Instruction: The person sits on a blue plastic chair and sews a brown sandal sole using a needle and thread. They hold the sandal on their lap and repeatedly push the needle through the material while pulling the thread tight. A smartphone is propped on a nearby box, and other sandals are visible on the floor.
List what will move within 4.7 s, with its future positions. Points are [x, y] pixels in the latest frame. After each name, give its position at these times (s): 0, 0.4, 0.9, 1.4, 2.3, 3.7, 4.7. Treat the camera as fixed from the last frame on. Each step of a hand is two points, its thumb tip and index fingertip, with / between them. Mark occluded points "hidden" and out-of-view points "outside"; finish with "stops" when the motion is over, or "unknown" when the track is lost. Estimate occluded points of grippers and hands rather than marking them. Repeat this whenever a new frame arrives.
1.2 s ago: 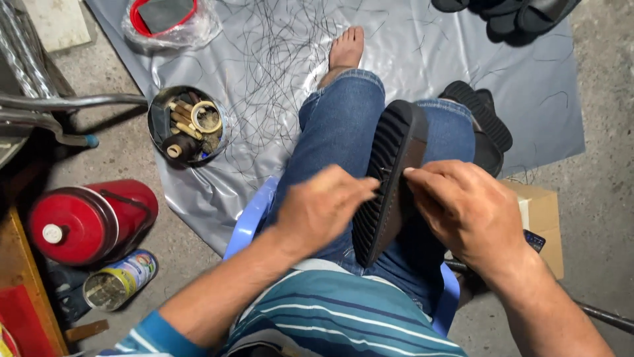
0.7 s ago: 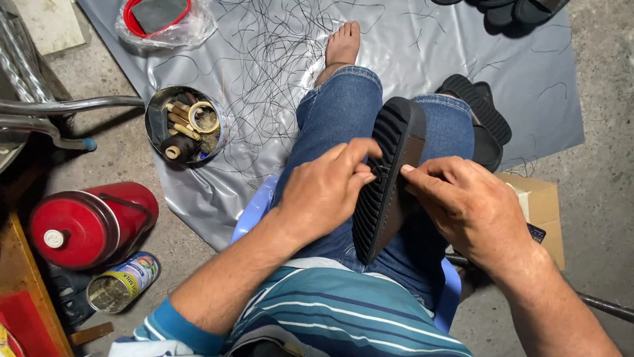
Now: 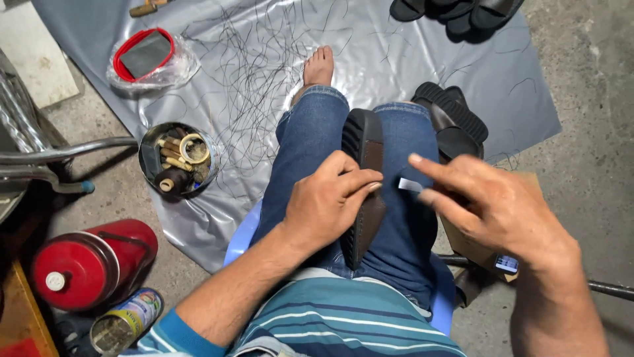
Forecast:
left hand: [374, 186]/[380, 175] [364, 197]/[368, 190] [340, 211]/[354, 193] [342, 220]/[351, 185] [353, 197]/[347, 167] [317, 193]/[322, 187] [365, 187]/[371, 153]
right hand: [435, 199]/[413, 154] [384, 180]/[388, 181] [494, 132]/[503, 108] [377, 164]/[373, 159] [406, 182]/[373, 166] [383, 178]/[372, 166] [456, 192]/[417, 158]

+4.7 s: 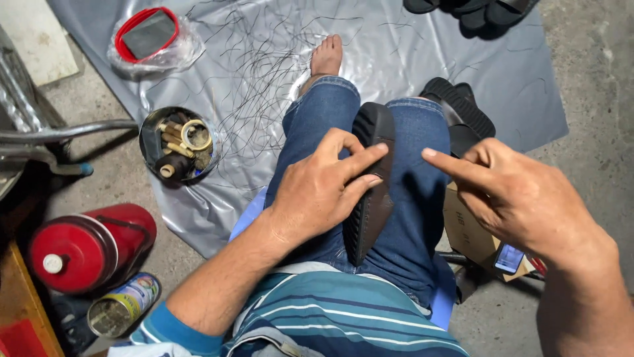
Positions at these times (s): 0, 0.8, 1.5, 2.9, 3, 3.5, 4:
metal sewing needle: hidden [383, 174] [392, 164] [379, 160] [380, 160] [374, 157] [367, 155]
thin dark sewing thread: hidden [379, 177] hidden hidden hidden hidden [356, 169]
left hand: [376, 185]/[384, 149] [367, 199]/[373, 192] [346, 203]/[358, 208] [369, 189]/[362, 164] [368, 188]/[363, 164] [364, 189]/[363, 168] [334, 179]/[341, 174]
right hand: [468, 193]/[430, 156] [393, 192]/[396, 187] [399, 167]/[398, 162] [418, 171]/[385, 156] [419, 174]/[384, 156] [400, 169]/[381, 155] [394, 168]/[385, 156]

